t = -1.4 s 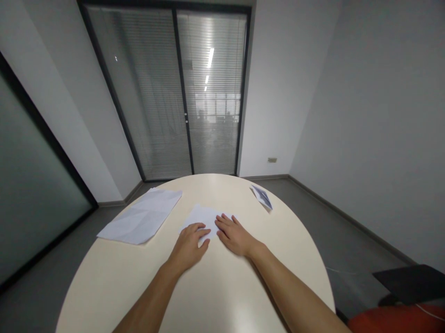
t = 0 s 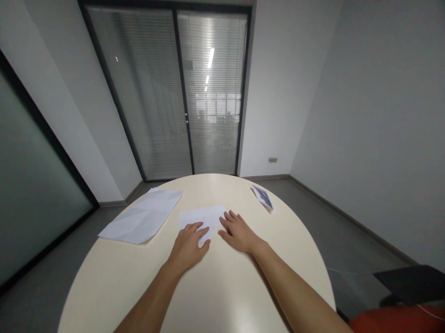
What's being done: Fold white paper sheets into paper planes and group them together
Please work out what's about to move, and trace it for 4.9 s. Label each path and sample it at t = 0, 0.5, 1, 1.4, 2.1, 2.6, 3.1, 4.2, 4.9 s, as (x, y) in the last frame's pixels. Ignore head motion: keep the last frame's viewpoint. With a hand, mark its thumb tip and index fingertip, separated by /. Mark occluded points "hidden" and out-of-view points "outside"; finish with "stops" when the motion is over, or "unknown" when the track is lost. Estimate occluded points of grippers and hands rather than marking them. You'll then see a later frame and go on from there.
left hand: (207, 240)/(209, 228) (202, 239)/(209, 227) (204, 240)/(209, 227) (205, 239)/(210, 228) (209, 239)/(213, 228) (210, 242)/(214, 233) (211, 240)/(214, 238) (211, 249)/(216, 243) (212, 247)/(217, 241)
right hand: (220, 232)/(219, 219) (217, 247)/(208, 239) (220, 236)/(213, 232) (217, 244)/(208, 241) (215, 242)/(211, 231) (219, 238)/(214, 229) (219, 238)/(214, 235) (224, 228)/(225, 215) (220, 238)/(217, 223)

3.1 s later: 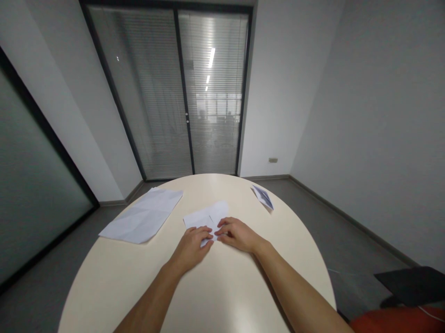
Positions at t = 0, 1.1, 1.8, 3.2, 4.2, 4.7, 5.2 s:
left hand: (211, 241)/(215, 239) (211, 249)/(217, 243) (212, 247)/(217, 242) (211, 243)/(215, 235) (204, 230)/(206, 222) (200, 228)/(202, 218) (199, 232)/(202, 219)
right hand: (219, 238)/(215, 236) (224, 229)/(225, 215) (220, 238)/(217, 223) (219, 235)/(218, 237) (221, 232)/(219, 235) (221, 235)/(216, 233) (221, 239)/(213, 226)

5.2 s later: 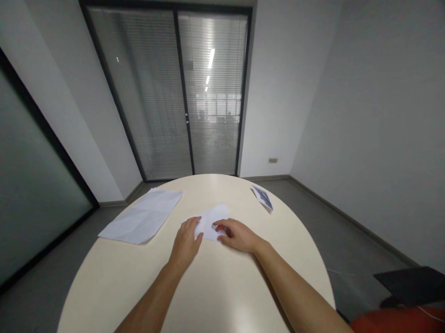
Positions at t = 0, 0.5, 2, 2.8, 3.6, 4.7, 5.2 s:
partly folded white paper sheet: (207, 223) (209, 224) (212, 226) (212, 226) (212, 227) (215, 234) (216, 238)
left hand: (199, 232)/(202, 219) (201, 234)/(207, 232) (209, 241)/(210, 230) (199, 233)/(199, 225) (208, 239)/(205, 227) (205, 238)/(213, 233) (200, 237)/(211, 235)
right hand: (221, 239)/(213, 226) (221, 243)/(213, 231) (220, 245)/(212, 238) (221, 245)/(214, 239) (218, 242)/(215, 226) (227, 228)/(216, 223) (227, 229)/(216, 224)

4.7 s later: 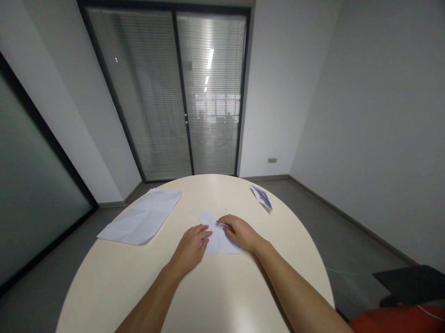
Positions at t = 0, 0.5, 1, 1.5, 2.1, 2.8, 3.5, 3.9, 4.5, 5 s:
partly folded white paper sheet: (216, 235) (216, 239) (214, 240) (212, 243) (215, 235) (215, 233) stops
left hand: (205, 239)/(213, 234) (200, 238)/(211, 236) (210, 238)/(212, 233) (215, 253)/(215, 228) (208, 243)/(214, 235) (202, 235)/(207, 231) (195, 234)/(202, 221) (192, 234)/(199, 222) (189, 234)/(196, 224) (212, 243)/(218, 234)
right hand: (227, 229)/(216, 223) (227, 230)/(216, 225) (225, 235)/(219, 237) (221, 249)/(216, 236) (225, 233)/(220, 234) (227, 226)/(225, 227) (231, 222)/(225, 221) (234, 221)/(228, 215) stops

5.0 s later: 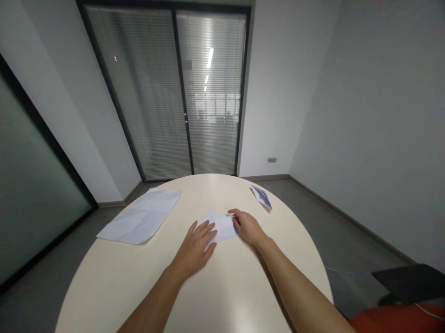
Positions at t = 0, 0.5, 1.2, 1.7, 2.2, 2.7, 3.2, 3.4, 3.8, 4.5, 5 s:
left hand: (212, 242)/(218, 233) (221, 251)/(220, 234) (222, 253)/(222, 234) (219, 243)/(218, 231) (220, 241)/(218, 230) (217, 237)/(217, 227) (217, 236)/(216, 225) (216, 236)/(217, 225) (213, 236)/(212, 229) (214, 240)/(213, 230) (209, 240)/(212, 228)
right hand: (234, 219)/(229, 213) (234, 219)/(229, 213) (230, 219)/(223, 215) (221, 230)/(216, 224) (221, 231)/(215, 228) (222, 232)/(216, 228) (222, 233)/(216, 231) (222, 233)/(215, 232) (220, 231)/(216, 229) stops

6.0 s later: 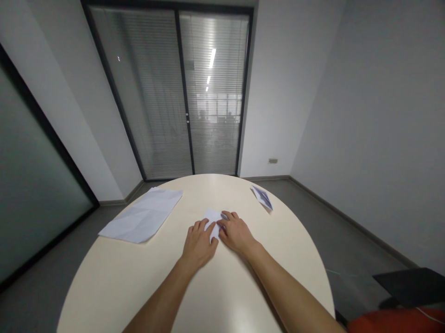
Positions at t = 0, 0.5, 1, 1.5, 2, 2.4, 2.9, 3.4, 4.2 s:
left hand: (212, 237)/(216, 223) (213, 238)/(215, 223) (213, 239)/(215, 223) (212, 238)/(215, 223) (212, 239)/(215, 223) (211, 238)/(215, 223) (208, 234)/(205, 222) (204, 234)/(192, 224) (220, 243)/(220, 227)
right hand: (221, 229)/(217, 225) (224, 233)/(223, 231) (229, 230)/(232, 229) (225, 233)/(218, 228) (231, 228)/(234, 227) (222, 229)/(218, 220) (219, 232)/(218, 220) stops

